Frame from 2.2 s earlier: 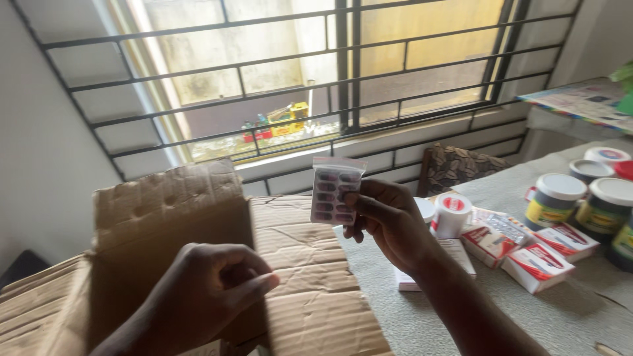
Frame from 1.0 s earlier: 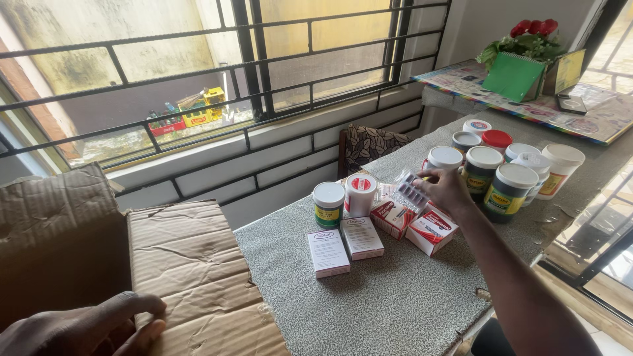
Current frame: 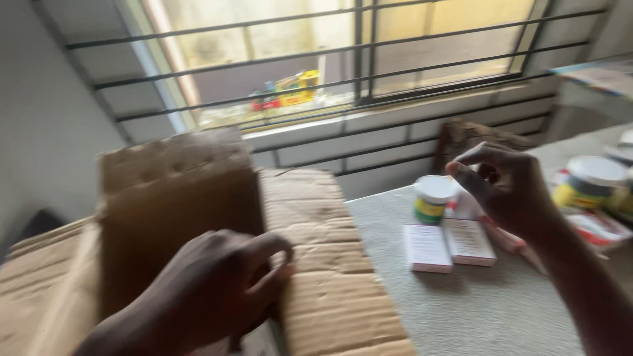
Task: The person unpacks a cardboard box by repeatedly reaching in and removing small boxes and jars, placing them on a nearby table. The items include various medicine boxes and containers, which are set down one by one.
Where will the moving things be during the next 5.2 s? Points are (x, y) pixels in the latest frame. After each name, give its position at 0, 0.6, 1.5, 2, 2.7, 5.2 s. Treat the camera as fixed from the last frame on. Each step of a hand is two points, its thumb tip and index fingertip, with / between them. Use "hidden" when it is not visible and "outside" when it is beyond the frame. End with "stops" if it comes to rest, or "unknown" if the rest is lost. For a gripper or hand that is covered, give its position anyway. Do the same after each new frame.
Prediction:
white Fenolip medicine box: hidden outside (255, 346) (213, 315) (242, 269) outside
left hand: (288, 267)/(286, 265) (222, 315)/(228, 305) outside/(264, 340) (211, 290)/(221, 278) (248, 221)/(220, 203) (258, 267)/(257, 259)
right hand: (455, 173)/(455, 169) (288, 294)/(269, 275) (277, 295)/(259, 282) (282, 290)/(260, 261) (270, 315)/(264, 208) (625, 221)/outside

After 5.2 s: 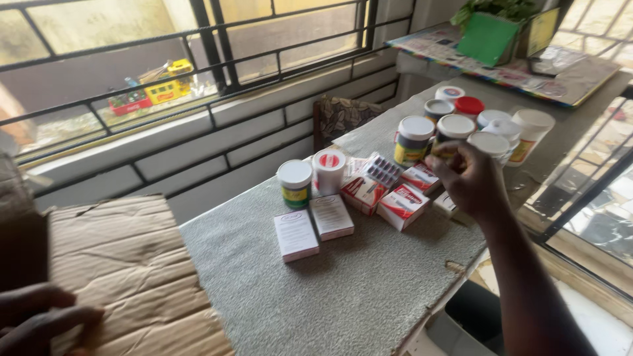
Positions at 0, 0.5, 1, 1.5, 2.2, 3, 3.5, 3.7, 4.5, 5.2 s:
flat white printed medicine packet: outside outside outside outside outside (37, 272) (96, 265) (98, 249) (211, 157) (374, 168)
left hand: (83, 340)/(81, 328) outside/(32, 349) outside outside outside outside (35, 353)/outside (29, 350)/outside (39, 343)/(11, 331) outside/(46, 328)
right hand: (432, 164)/(440, 153) (198, 271)/(183, 240) outside outside outside (85, 283)/(85, 257) (95, 258)/(101, 207) (105, 244)/(111, 193) (234, 147)/(232, 113) (375, 152)/(380, 150)

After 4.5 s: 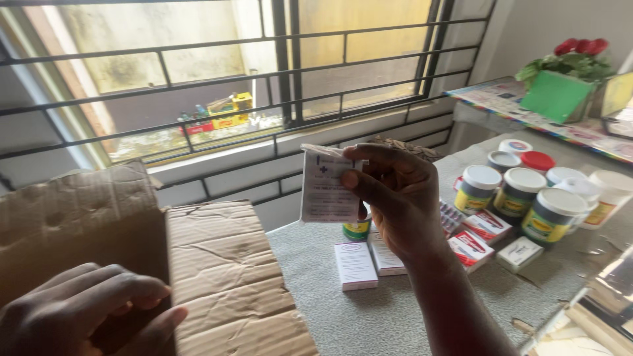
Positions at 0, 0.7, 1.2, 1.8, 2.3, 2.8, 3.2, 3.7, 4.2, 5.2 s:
flat white printed medicine packet: (331, 186) (443, 213) (432, 222) (432, 273) stops
white Vasoprin medicine box: outside outside outside outside outside outside outside outside outside (151, 335)
left hand: (177, 315)/(159, 301) (189, 338)/(173, 305) (182, 337)/(169, 310) (178, 336)/(164, 315) (122, 304)/(136, 304) outside outside outside outside outside/(130, 295)
right hand: (353, 180)/(354, 153) (447, 198)/(451, 196) (436, 213)/(439, 212) (438, 260)/(448, 255) (388, 271)/(387, 261) outside outside (120, 354)/(154, 355) outside (115, 348)/(140, 354)

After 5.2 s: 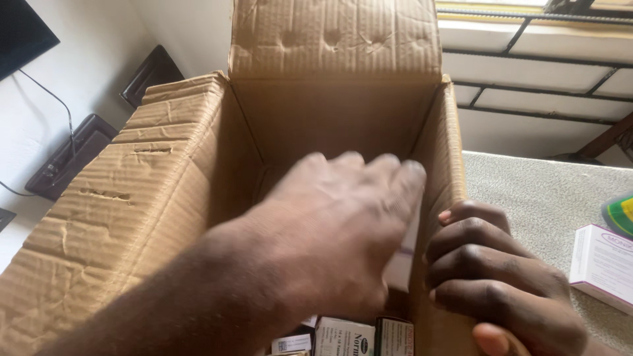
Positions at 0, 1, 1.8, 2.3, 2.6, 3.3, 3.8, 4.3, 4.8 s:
white Vasoprin medicine box: (404, 252) outside outside outside outside outside outside hidden hidden
right hand: (484, 323)/(438, 300) outside outside outside outside outside outside/(499, 327) (473, 308)/(448, 266) (474, 324)/(441, 269)

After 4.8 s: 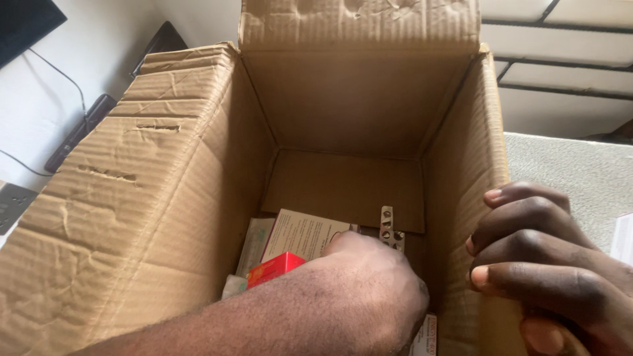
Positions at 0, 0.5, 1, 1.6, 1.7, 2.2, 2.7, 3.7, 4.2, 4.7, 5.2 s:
white and green Unigyl 400 box: (424, 337) (424, 337) (424, 337) hidden hidden hidden (423, 343) (477, 172) (556, 121) outside outside
left hand: (386, 344)/(385, 324) outside outside/(371, 336) (416, 348)/(407, 328) (424, 342)/(411, 328) (415, 349)/(405, 341) outside/(399, 344) (461, 233)/(490, 122) (547, 91)/(461, 10) outside/(568, 159) unknown
right hand: (540, 333)/(492, 266) (546, 330)/(483, 271) (536, 334)/(483, 282) (542, 338)/(475, 277) (540, 328)/(471, 277) (573, 337)/(483, 287) (564, 336)/(481, 287) outside/(515, 284) (590, 311)/(632, 291) unknown

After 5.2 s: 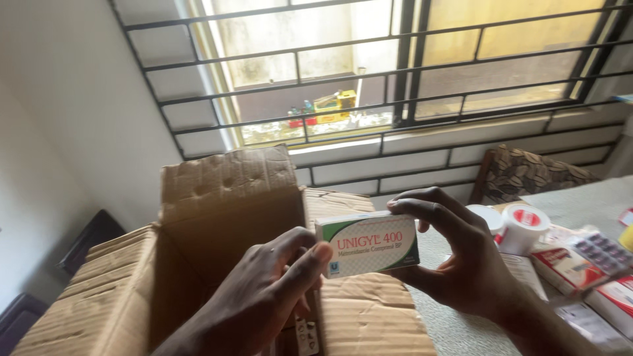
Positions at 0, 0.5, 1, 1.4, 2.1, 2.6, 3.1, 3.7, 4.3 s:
white and green Unigyl 400 box: (367, 245) (481, 234) (530, 282) (520, 338) (480, 329) stops
red and yellow medicine box: outside outside outside outside outside outside hidden hidden (244, 252)
left hand: (327, 250)/(329, 268) (322, 297)/(319, 261) (304, 308)/(296, 265) (307, 305)/(298, 265) (310, 278)/(305, 267) (297, 275)/(296, 276) (261, 322)/(264, 317) outside/(216, 355) (230, 243)/(214, 250)
right hand: (385, 267)/(393, 203) (470, 269)/(489, 208) (530, 316)/(541, 271) outside/(544, 330) (440, 283)/(443, 246) (281, 310)/(287, 304) (270, 293)/(287, 299) (279, 293)/(294, 291) (271, 296)/(291, 297)

